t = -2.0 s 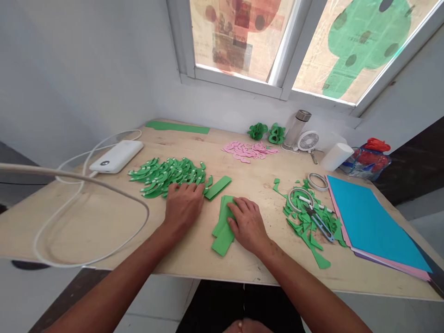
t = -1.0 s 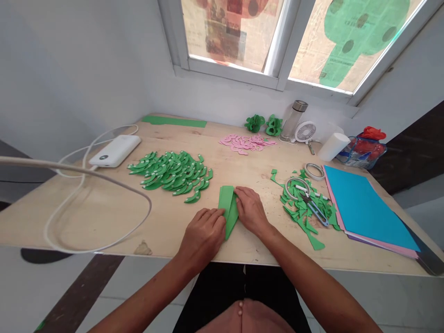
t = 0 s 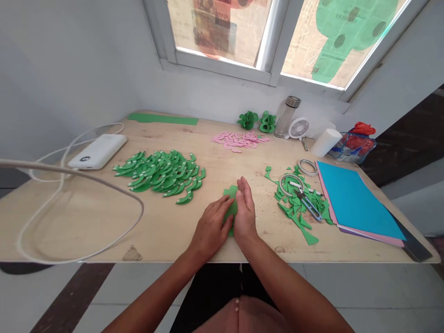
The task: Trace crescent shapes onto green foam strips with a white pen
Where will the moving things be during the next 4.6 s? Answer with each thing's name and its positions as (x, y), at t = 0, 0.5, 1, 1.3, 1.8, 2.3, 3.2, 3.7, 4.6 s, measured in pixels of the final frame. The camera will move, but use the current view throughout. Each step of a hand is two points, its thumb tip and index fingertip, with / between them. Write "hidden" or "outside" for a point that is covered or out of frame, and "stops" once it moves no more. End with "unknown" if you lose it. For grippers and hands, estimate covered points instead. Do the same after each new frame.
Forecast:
stack of green foam strips: (231, 218) (229, 208) (229, 215) (234, 202) (235, 204) (235, 204) (235, 203) stops
left hand: (228, 216)/(234, 201) (228, 212)/(231, 195) (228, 222)/(229, 199) (224, 209)/(224, 191) (230, 215)/(232, 198) (231, 214)/(231, 198) (228, 218)/(234, 196) (231, 221)/(238, 208) (231, 221)/(237, 209)
right hand: (238, 191)/(240, 178) (234, 188)/(234, 175) (238, 183)/(234, 174) (243, 191)/(239, 180) (240, 197)/(235, 185) (239, 195)/(233, 185) (244, 187)/(239, 175) (242, 186)/(236, 176) (303, 213)/(297, 208)

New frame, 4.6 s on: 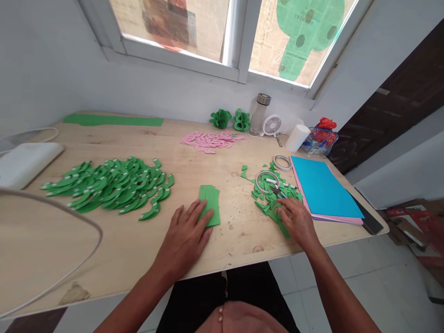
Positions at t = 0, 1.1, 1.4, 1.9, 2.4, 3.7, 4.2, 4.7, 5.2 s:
right hand: (280, 208)/(275, 204) (287, 204)/(283, 202) (285, 194)/(282, 193) (277, 183)/(275, 184) (276, 181)/(276, 186) (262, 190)/(262, 194) (225, 200)/(222, 197) (220, 207)/(216, 186) (221, 206)/(220, 185)

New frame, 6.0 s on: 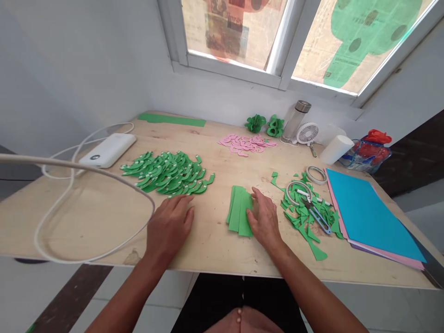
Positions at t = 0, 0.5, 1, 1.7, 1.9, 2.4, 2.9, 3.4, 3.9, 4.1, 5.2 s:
stack of green foam strips: (236, 209) (240, 218) stops
green foam crescent with white tabs: (208, 181) (208, 182) (217, 182) (246, 204) stops
green foam crescent with white tabs: (200, 190) (204, 188) (210, 189) (246, 217) (248, 220) (245, 225) (244, 226) (244, 226) (245, 227) (245, 226) (248, 226)
green foam crescent with white tabs: hidden hidden hidden (211, 198) (211, 198) (211, 198) (201, 184) hidden hidden hidden hidden
left hand: (189, 207)/(193, 198) (197, 192)/(199, 193) (204, 187)/(205, 191) (242, 215)/(242, 221) (243, 222)/(243, 227) (239, 228)/(240, 221) (198, 194)/(198, 199) (219, 205)/(220, 202) (240, 221)/(239, 215) (239, 221)/(240, 214) (241, 204)/(243, 201)
right hand: (251, 211)/(251, 190) (250, 211)/(250, 190) (250, 212)/(249, 190) (252, 211)/(251, 189) (255, 208)/(252, 189) (251, 209)/(252, 188) (251, 211)/(251, 190) (251, 211)/(251, 190) (251, 211)/(250, 190) (252, 211)/(250, 190) (254, 201)/(259, 185)

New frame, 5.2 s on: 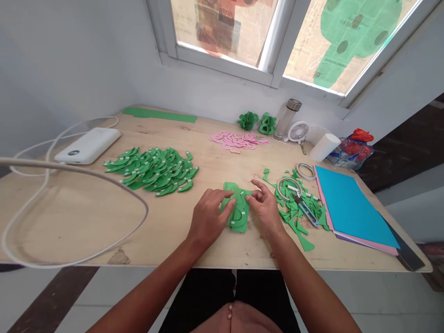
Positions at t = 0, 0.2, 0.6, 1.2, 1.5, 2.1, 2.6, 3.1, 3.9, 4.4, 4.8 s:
green foam strip: (240, 211) (243, 205) (248, 192) stops
green foam crescent with white tabs: (240, 201) (244, 195) (249, 182) (250, 185) stops
green foam crescent with white tabs: (239, 221) (242, 215) (247, 201) (250, 203) stops
left hand: (232, 200)/(235, 197) (242, 190)/(244, 195) (250, 182)/(250, 185) (249, 188)/(248, 195) (249, 190)/(248, 196) (249, 192)/(250, 198) (248, 191)/(250, 197) (249, 191)/(249, 199) (249, 196)/(246, 199) stops
right hand: (245, 196)/(250, 181) (248, 191)/(254, 175) (252, 177)/(257, 167) (251, 178)/(256, 168) stops

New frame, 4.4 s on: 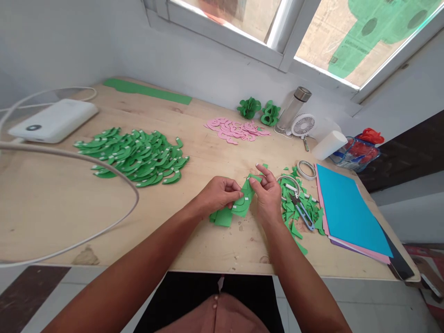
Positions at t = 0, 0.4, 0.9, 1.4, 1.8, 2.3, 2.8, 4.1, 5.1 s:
green foam strip: (243, 196) (243, 195) (245, 196) (246, 196) (246, 196) (246, 194) (238, 175) (238, 176) (220, 236)
green foam crescent with white tabs: (246, 188) (246, 187) (247, 187) (248, 187) (248, 187) (247, 185) (236, 170) (236, 171) (219, 223)
green foam crescent with white tabs: (241, 206) (243, 207) (243, 208) (244, 208) (244, 208) (243, 205) (239, 187) (239, 188) (218, 250)
left hand: (245, 196)/(240, 197) (245, 197)/(239, 198) (247, 198)/(238, 199) (245, 196)/(242, 198) (244, 197)/(241, 199) (243, 193)/(239, 196) (237, 178)/(232, 181) (238, 178)/(232, 182) (221, 236)/(210, 243)
right hand: (250, 179)/(256, 167) (250, 179)/(256, 168) (249, 179)/(254, 167) (249, 180)/(255, 167) (250, 180)/(254, 168) (248, 180)/(254, 167) (241, 184)/(246, 170) (241, 184)/(246, 170) (250, 237)/(251, 210)

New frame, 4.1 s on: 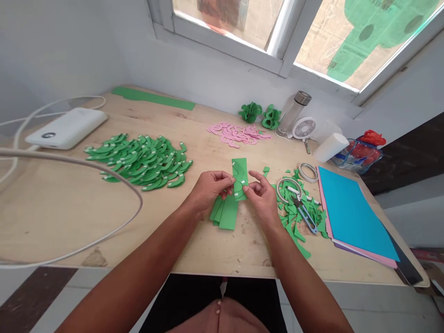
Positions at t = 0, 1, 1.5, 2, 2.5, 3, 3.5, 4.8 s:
green foam strip: (240, 179) (222, 235) (199, 254) (211, 239) (221, 222) (222, 224) stops
stack of green foam strips: (225, 211) (225, 211) (228, 202) (234, 176) stops
green foam crescent with white tabs: (238, 174) (220, 221) (197, 240) (209, 225) (223, 211) (224, 213) (223, 213) (219, 214)
green foam crescent with white tabs: (241, 191) (221, 251) (199, 274) (209, 258) (219, 236) stops
left hand: (240, 181)/(234, 185) (224, 238)/(213, 245) (197, 259)/(190, 268) (211, 243)/(199, 250) (220, 224)/(214, 227) (220, 225)/(217, 228) (221, 225)/(215, 229) (204, 239)/(213, 236)
right hand: (243, 187)/(247, 173) (252, 240)/(253, 212) (226, 243)/(212, 215) (232, 203)/(222, 184) (241, 241)/(233, 219) (236, 243)/(226, 219) (234, 244)/(221, 218) (232, 245)/(221, 219)

